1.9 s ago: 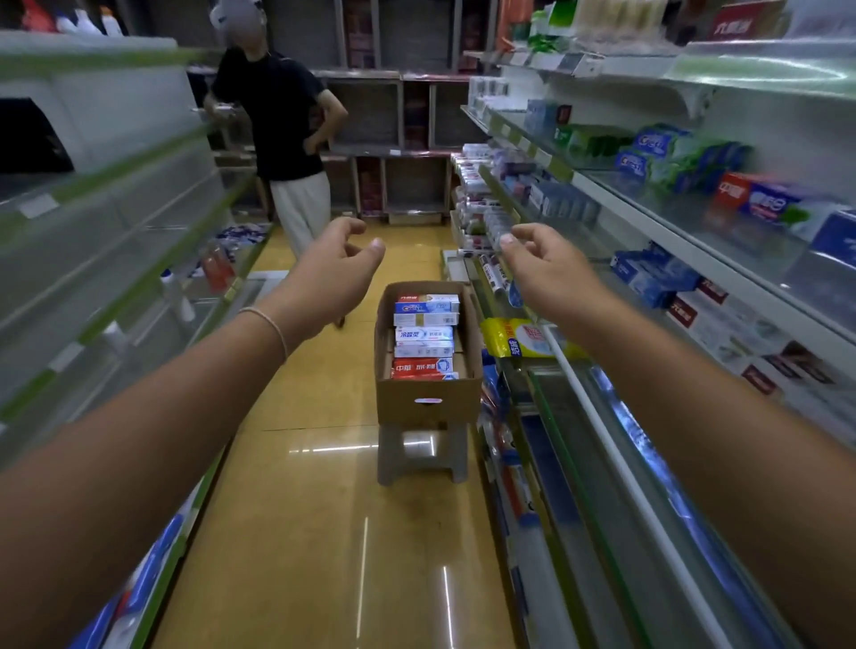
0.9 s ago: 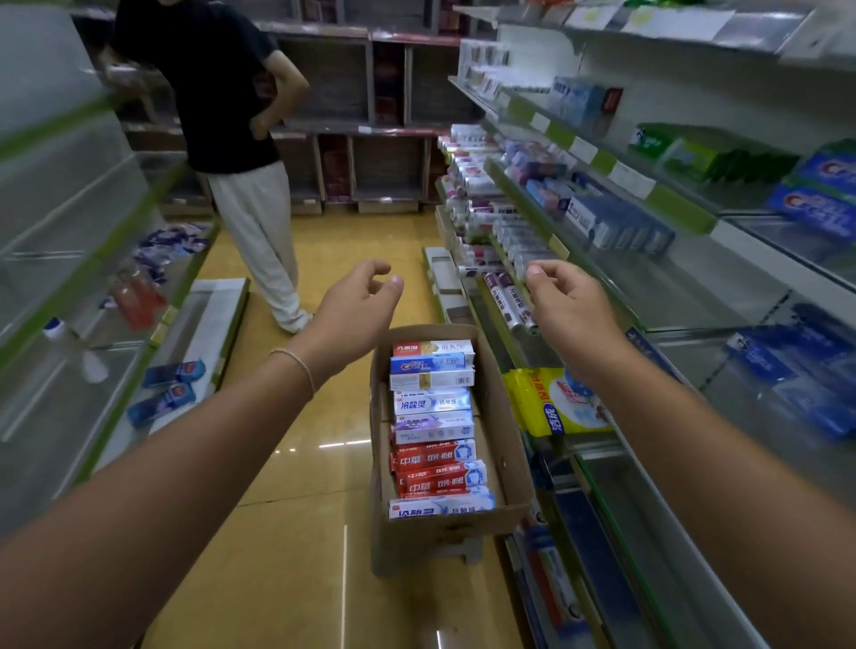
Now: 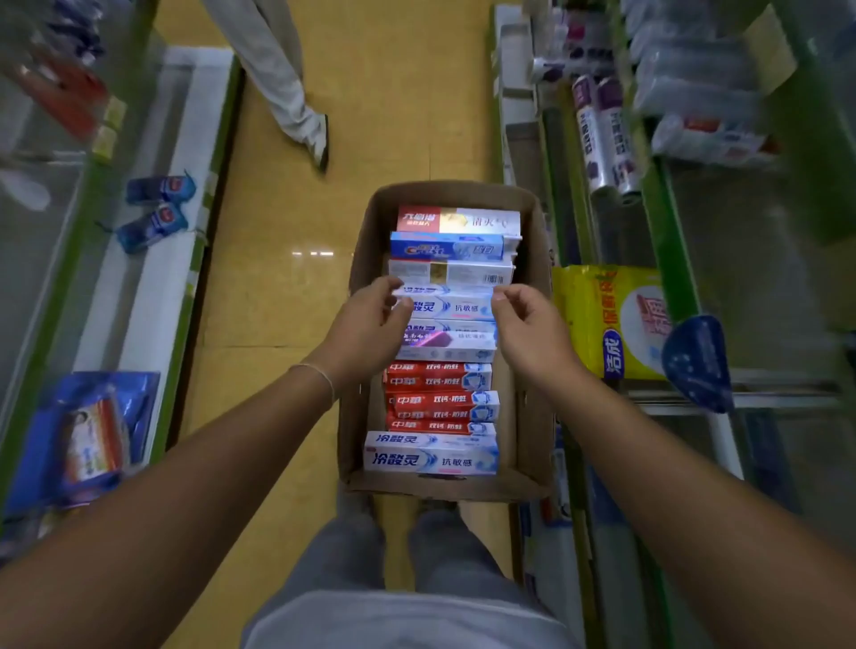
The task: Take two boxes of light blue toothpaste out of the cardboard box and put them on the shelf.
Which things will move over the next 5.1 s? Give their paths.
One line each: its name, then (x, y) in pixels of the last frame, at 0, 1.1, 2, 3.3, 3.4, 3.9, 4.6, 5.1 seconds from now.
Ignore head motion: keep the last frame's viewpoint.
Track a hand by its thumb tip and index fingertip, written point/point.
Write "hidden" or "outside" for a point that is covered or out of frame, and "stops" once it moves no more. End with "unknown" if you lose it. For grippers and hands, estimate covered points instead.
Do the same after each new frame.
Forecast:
large light blue toothpaste box: (432, 455) (436, 447) (439, 371) (452, 376) (458, 371) (475, 457) hidden hidden
purple and silver toothpaste box: (443, 340) (443, 340) (442, 342) (474, 310) (482, 292) (605, 311) hidden hidden
left hand: (413, 299)/(407, 280) (411, 461)/(407, 428) (424, 360)/(403, 348) (419, 350)/(398, 338) (417, 339)/(399, 327) (443, 321)/(444, 305) unknown
right hand: (490, 292)/(485, 294) (473, 429)/(478, 426) (483, 328)/(485, 345) (523, 323)/(528, 313) (538, 312)/(546, 298) (740, 412)/(765, 362) unknown

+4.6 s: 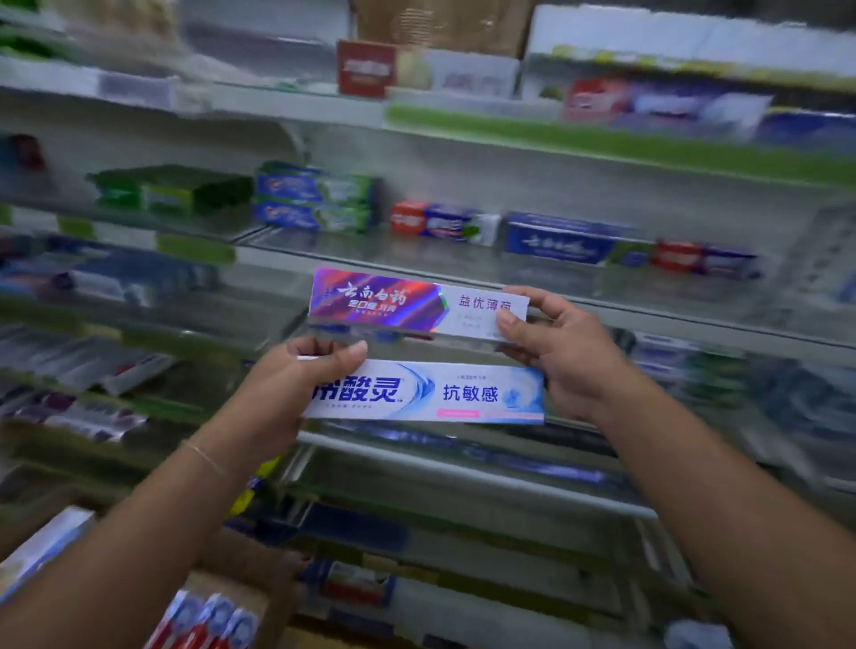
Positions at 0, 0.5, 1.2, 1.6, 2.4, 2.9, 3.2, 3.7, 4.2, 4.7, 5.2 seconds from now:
large light blue toothpaste box: (421, 392) outside outside outside outside outside outside outside outside outside outside
purple and silver toothpaste box: (419, 304) outside outside outside outside outside outside outside outside outside outside
left hand: (366, 351)/(356, 360) (795, 433)/(754, 438) outside outside outside outside outside outside outside outside outside
right hand: (492, 320)/(497, 299) outside outside outside outside outside outside outside outside outside outside

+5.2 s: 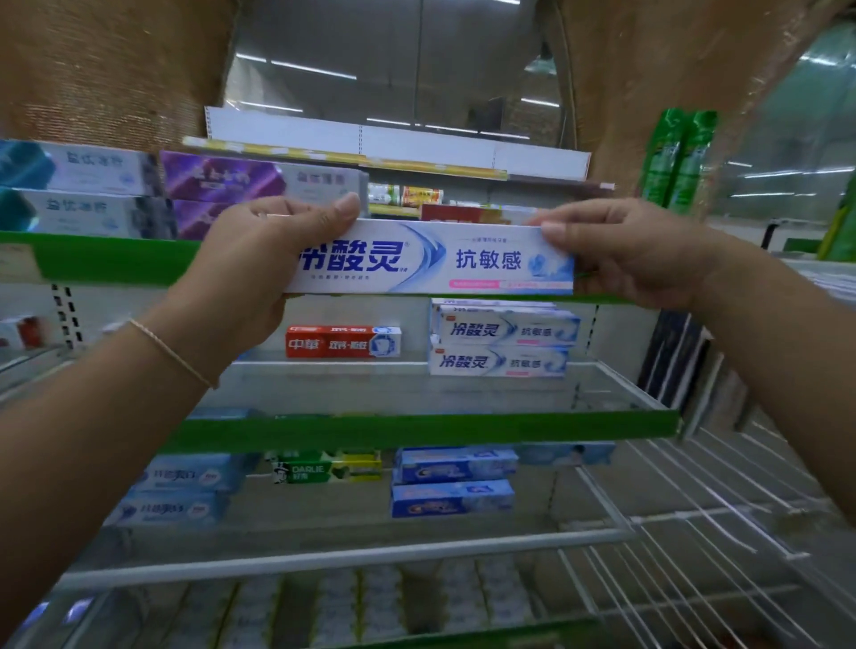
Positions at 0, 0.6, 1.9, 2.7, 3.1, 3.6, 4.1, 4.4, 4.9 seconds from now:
large light blue toothpaste box: (423, 258) (548, 373) (548, 367) (544, 379) hidden hidden hidden hidden hidden
left hand: (361, 201)/(354, 226) (472, 330)/(453, 344) (496, 361)/(458, 345) (313, 365)/(302, 352) outside unknown
right hand: (545, 237)/(520, 241) (630, 360)/(600, 340) (576, 363)/(582, 347) (377, 347)/(374, 340) (14, 417)/(40, 393) outside unknown

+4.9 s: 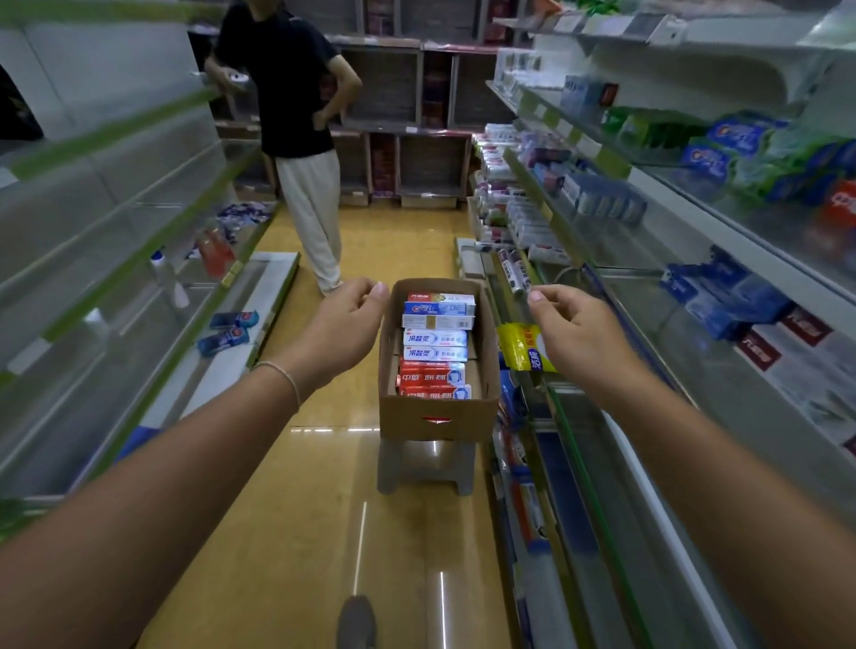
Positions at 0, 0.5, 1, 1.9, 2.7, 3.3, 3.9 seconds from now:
light blue toothpaste box: (435, 337) (435, 337) (435, 337) (435, 337) (436, 338) (433, 334) (439, 272)
light blue toothpaste box: (435, 353) (435, 353) (435, 353) (435, 353) (435, 354) (433, 342) (434, 296)
left hand: (385, 278)/(393, 293) (377, 242)/(381, 254) (381, 267)/(384, 277) (421, 318)/(417, 317) (420, 348)/(411, 343) (416, 324)/(408, 324) (408, 272)/(403, 278)
right hand: (534, 291)/(522, 288) (473, 257)/(476, 257) (462, 273)/(457, 272) (462, 322)/(465, 323) (456, 333)/(459, 333) (456, 333)/(457, 337) (468, 278)/(468, 275)

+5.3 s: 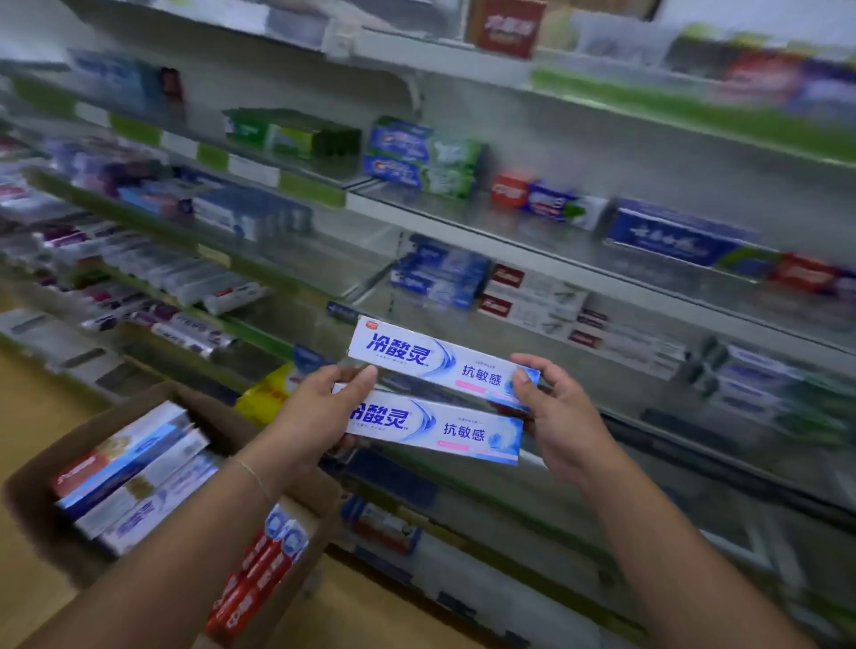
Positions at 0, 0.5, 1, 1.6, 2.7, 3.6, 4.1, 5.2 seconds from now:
light blue toothpaste box: (444, 363) (734, 423) outside outside outside outside outside outside
light blue toothpaste box: (428, 424) (701, 494) outside outside outside outside outside outside
left hand: (372, 366)/(373, 377) (663, 413)/(644, 417) outside outside outside outside outside outside
right hand: (513, 373)/(507, 364) (836, 455)/(826, 441) outside outside outside outside outside outside

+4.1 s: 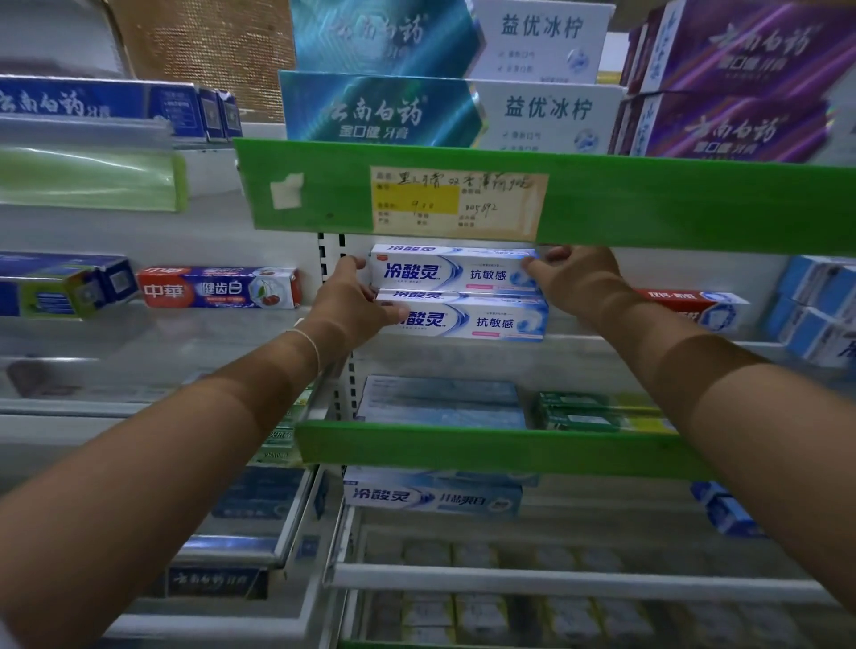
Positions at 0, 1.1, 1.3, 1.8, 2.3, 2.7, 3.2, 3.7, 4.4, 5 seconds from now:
light blue toothpaste box: (461, 317) (438, 315) (438, 315) (438, 315) hidden hidden hidden hidden hidden hidden
left hand: (411, 308)/(369, 262) (339, 302)/(334, 295) (255, 363)/(267, 364) outside unknown
right hand: (523, 255)/(538, 265) (471, 309)/(468, 302) (397, 354)/(383, 354) outside outside unknown

